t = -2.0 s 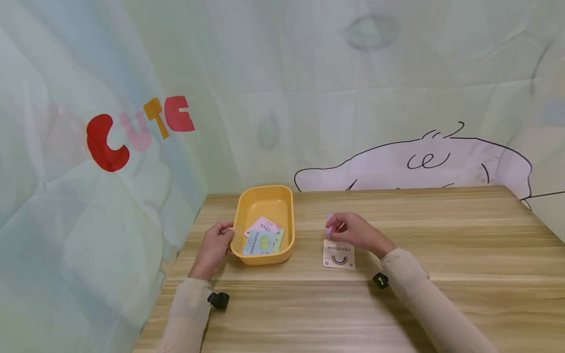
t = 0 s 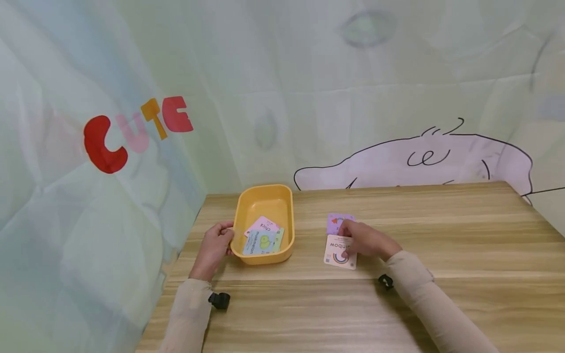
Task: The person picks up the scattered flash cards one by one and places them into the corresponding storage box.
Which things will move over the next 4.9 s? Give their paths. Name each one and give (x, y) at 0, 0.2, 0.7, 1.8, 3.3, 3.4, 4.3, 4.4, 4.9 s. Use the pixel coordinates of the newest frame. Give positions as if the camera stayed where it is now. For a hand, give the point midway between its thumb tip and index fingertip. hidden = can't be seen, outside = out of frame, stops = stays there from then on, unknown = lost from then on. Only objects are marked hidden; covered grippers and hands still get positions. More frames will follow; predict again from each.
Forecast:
peach rainbow flash card: (341, 252) (342, 252) (341, 246) (329, 226) (287, 223) (284, 225) (275, 228) stops
right hand: (330, 245) (330, 242) (330, 238) (318, 216) (277, 213) (274, 215) (267, 219) stops

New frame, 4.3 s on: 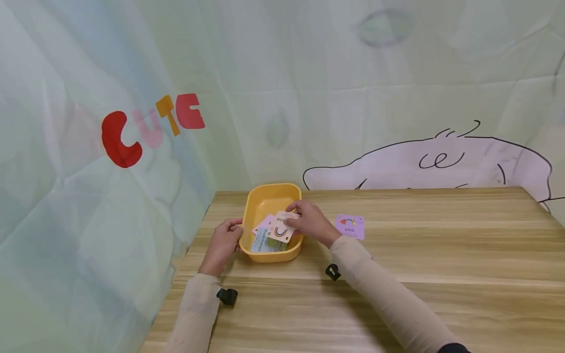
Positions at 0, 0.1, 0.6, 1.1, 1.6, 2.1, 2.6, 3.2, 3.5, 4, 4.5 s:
peach rainbow flash card: (283, 227) (283, 228) (282, 228) (272, 238) stops
right hand: (275, 217) (275, 217) (275, 219) (274, 218) (276, 220) (296, 219) (325, 218) (340, 219) (342, 223) stops

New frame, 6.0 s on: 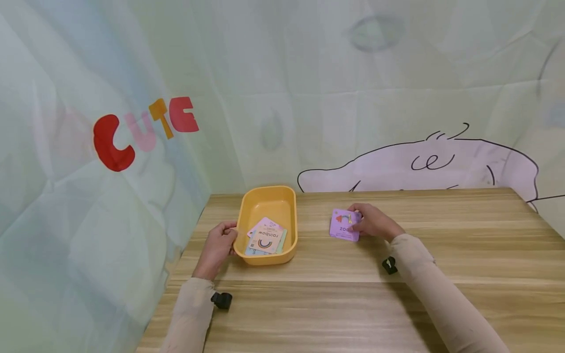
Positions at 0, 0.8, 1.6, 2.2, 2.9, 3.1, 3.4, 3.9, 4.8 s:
purple flash card: (345, 226) (344, 224) (341, 220) (330, 216) (310, 214) (309, 212) (307, 209) (297, 208) (281, 215)
right hand: (336, 222) (336, 221) (333, 217) (321, 214) (300, 211) (300, 209) (297, 206) (288, 203) (273, 204)

